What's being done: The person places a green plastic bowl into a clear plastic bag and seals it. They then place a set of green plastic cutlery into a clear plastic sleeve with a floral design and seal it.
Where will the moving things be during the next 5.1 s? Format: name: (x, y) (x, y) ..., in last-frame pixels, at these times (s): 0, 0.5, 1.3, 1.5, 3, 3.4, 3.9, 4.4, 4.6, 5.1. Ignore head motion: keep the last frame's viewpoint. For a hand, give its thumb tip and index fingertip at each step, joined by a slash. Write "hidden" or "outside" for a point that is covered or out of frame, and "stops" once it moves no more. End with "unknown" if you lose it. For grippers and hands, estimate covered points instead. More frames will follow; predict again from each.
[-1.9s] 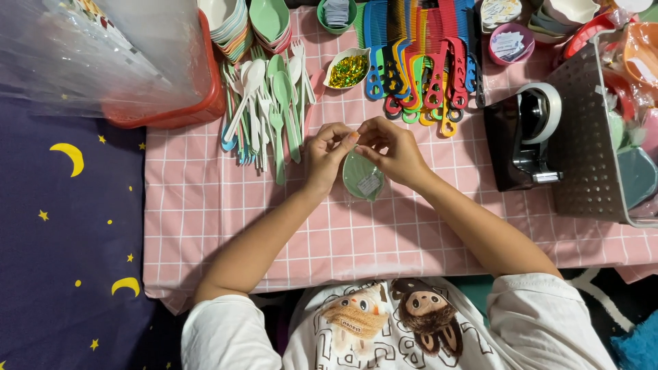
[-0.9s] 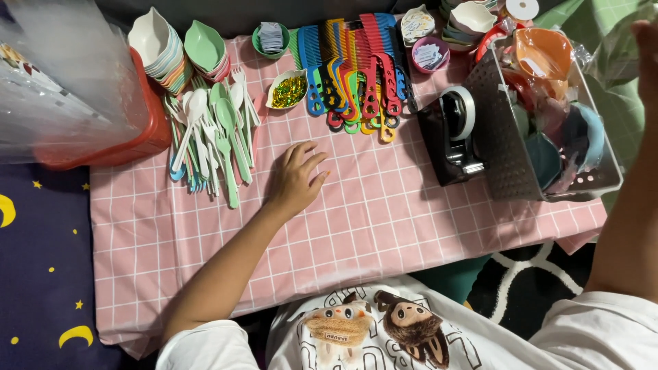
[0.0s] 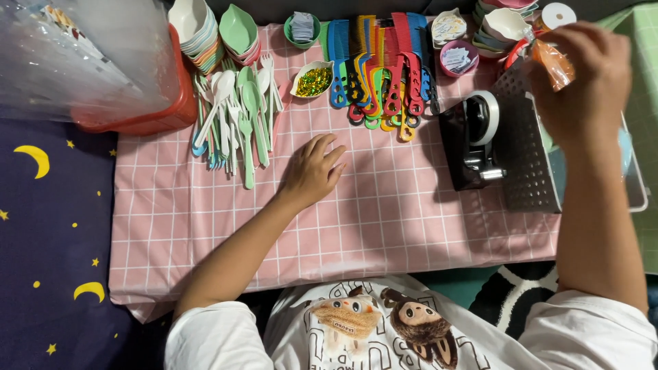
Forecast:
left hand: (341, 164)/(343, 148) (292, 162)/(288, 150) (209, 129)/(207, 112) (177, 113)/(173, 100) unknown
right hand: (528, 64)/(540, 45) (356, 155)/(355, 149) (353, 158)/(351, 155) (354, 158)/(351, 155) (354, 158)/(352, 156) (371, 143)/(357, 149) (368, 146)/(369, 120) (365, 149)/(368, 155) (367, 148)/(374, 160) (373, 156)/(385, 166)

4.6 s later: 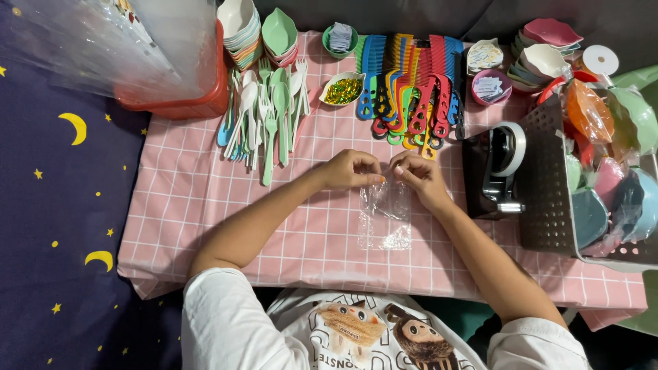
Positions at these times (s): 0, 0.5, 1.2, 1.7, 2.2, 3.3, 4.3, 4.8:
clear plastic bag: (385, 211) (387, 214) (380, 203) (371, 197) (377, 195) (389, 222) (403, 219) (400, 212)
green leaf-shaped bowl: (279, 31) (279, 31) (279, 31) (278, 18) (338, 46) (438, 161) (452, 152) (451, 148)
left hand: (383, 179)/(380, 178) (380, 172)/(375, 181) (363, 142)/(367, 138) (286, 40)/(288, 44) (327, 67)/(325, 69) (400, 193)/(408, 164) (399, 192)/(404, 178) (398, 186)/(399, 185)
right hand: (392, 168)/(396, 180) (397, 176)/(407, 188) (398, 161)/(398, 161) (396, 162)/(396, 165) (403, 157)/(390, 155) (431, 159)/(427, 169) (451, 149)/(438, 163) (440, 154)/(452, 139)

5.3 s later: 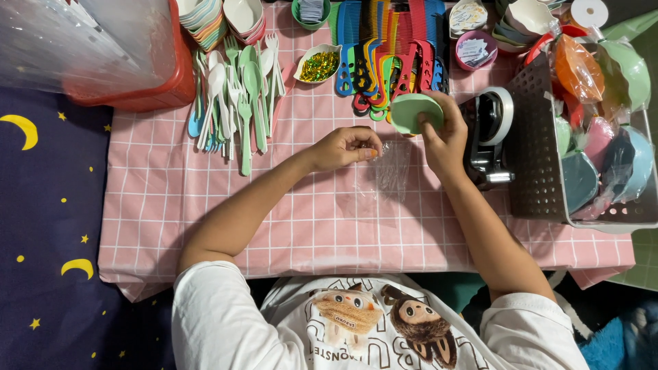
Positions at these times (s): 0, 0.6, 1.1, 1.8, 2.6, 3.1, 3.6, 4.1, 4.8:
clear plastic bag: (382, 183) (380, 190) (374, 185) (363, 170) (361, 171) (358, 173) (360, 172) (362, 173) (365, 175)
green leaf-shaped bowl: (415, 113) (407, 136) (393, 143) (377, 129) (371, 134) (370, 135) stops
left hand: (377, 154)/(382, 153) (379, 155)/(382, 156) (378, 149)/(372, 141) (364, 127)/(358, 112) (321, 76)/(316, 64) (322, 60)/(325, 53) (303, 56)/(303, 45) (322, 72)/(315, 58) (305, 18)/(313, 7)
right hand: (421, 117)/(429, 94) (418, 115)/(417, 107) (397, 125)/(395, 108) (388, 142)/(391, 99) (384, 143)/(383, 109) (383, 143)/(382, 110) stops

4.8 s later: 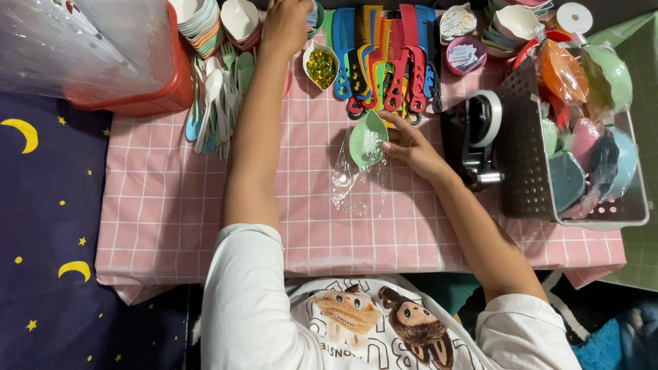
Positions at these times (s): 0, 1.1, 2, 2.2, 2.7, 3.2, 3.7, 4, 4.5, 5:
green leaf-shaped bowl: (368, 140) (365, 141) (369, 141) (369, 145) (369, 151) (375, 135) (371, 144) (367, 145) (364, 149) (356, 169)
small white paper label: hidden hidden (366, 108) (374, 116) (372, 127) (371, 136) (366, 144) (365, 146) (360, 150) (352, 177)
left hand: (301, 22)/(308, 11) (306, 6)/outside (358, 107)/(369, 99) (369, 113)/(371, 90) (374, 134)/(378, 136) (363, 122)/(363, 100) (360, 135)/(369, 118) (362, 131)/(369, 115) (364, 127)/(366, 111) (371, 124)/(371, 113)
right hand: (382, 144)/(376, 116) (379, 148)/(373, 112) (385, 145)/(377, 111) (382, 148)/(376, 115) (382, 149)/(374, 115) (383, 148)/(388, 100) (383, 145)/(382, 111) (382, 146)/(381, 113) (377, 138)/(378, 115) (370, 142)/(365, 140)

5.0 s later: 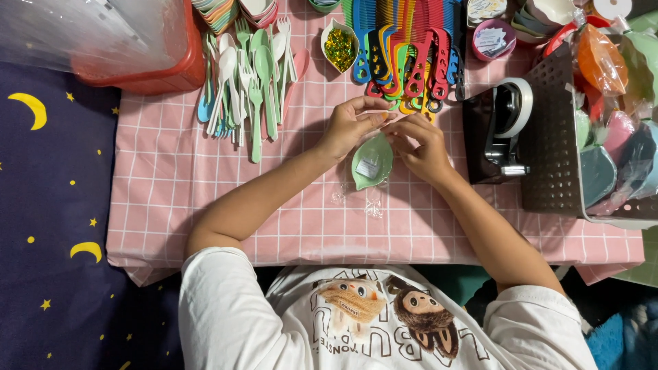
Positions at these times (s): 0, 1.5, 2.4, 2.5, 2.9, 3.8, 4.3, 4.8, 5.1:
clear plastic bag: (368, 170) (367, 160) (384, 129) (382, 131) (384, 140) (376, 143) (375, 148) (374, 147) (370, 152)
green leaf-shaped bowl: (371, 161) (368, 157) (384, 127) (382, 129) (384, 139) (376, 144) (375, 149) (375, 149) (370, 153)
small white paper label: (367, 169) (363, 158) (380, 128) (378, 132) (380, 143) (374, 147) (376, 155) (372, 153) (369, 157)
left hand: (389, 114)/(389, 103) (378, 106)/(382, 108) (381, 109)/(381, 100) (382, 109)/(381, 101) (380, 107)/(391, 109) (383, 112)/(382, 112) (385, 115)/(383, 113) (380, 115)/(378, 106) (382, 119)/(377, 109)
right hand: (387, 134)/(383, 131) (396, 125)/(402, 131) (413, 111)/(430, 82) (405, 117)/(417, 86) (400, 122)/(401, 101) (396, 109)/(389, 127) (394, 109)/(382, 127) (398, 111)/(385, 129) (387, 112)/(376, 126)

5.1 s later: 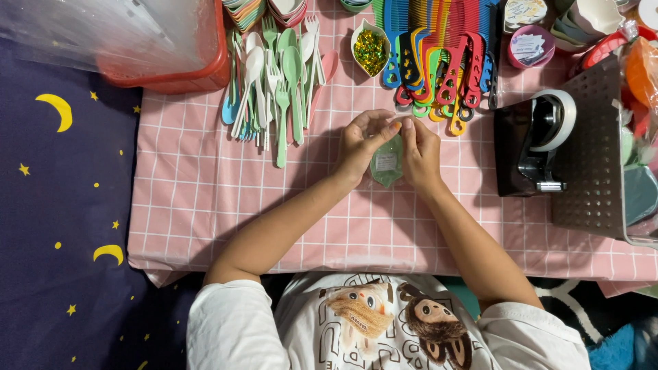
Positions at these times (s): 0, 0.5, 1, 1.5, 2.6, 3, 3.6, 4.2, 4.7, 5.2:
clear plastic bag: (387, 157) (388, 158) (381, 163) (388, 161) (397, 163) (396, 157) (393, 177) (400, 189) (402, 192) (411, 158)
green leaf-shaped bowl: (387, 158) (388, 159) (381, 162) (388, 161) (398, 156) (396, 158) (393, 178) (400, 190) (402, 193) (412, 161)
small white paper label: (386, 162) (382, 160) (382, 160) hidden hidden hidden (386, 191) (390, 202) (391, 203) (410, 174)
left hand: (402, 124)/(396, 113) (402, 124)/(395, 118) (398, 125)/(397, 123) (397, 126)/(394, 124) (392, 124)/(390, 120) (404, 131)/(410, 133) (418, 152)/(421, 152) (420, 172)/(428, 177) (424, 172)/(431, 179) (409, 130)/(423, 130)
right hand: (407, 117)/(394, 130) (413, 115)/(397, 125) (400, 126)/(385, 121) (409, 123)/(393, 127) (385, 139)/(391, 147) (408, 126)/(392, 126) (419, 122)/(410, 122) (416, 37)/(406, 40) (413, 50)/(411, 53) (417, 70)/(419, 69)

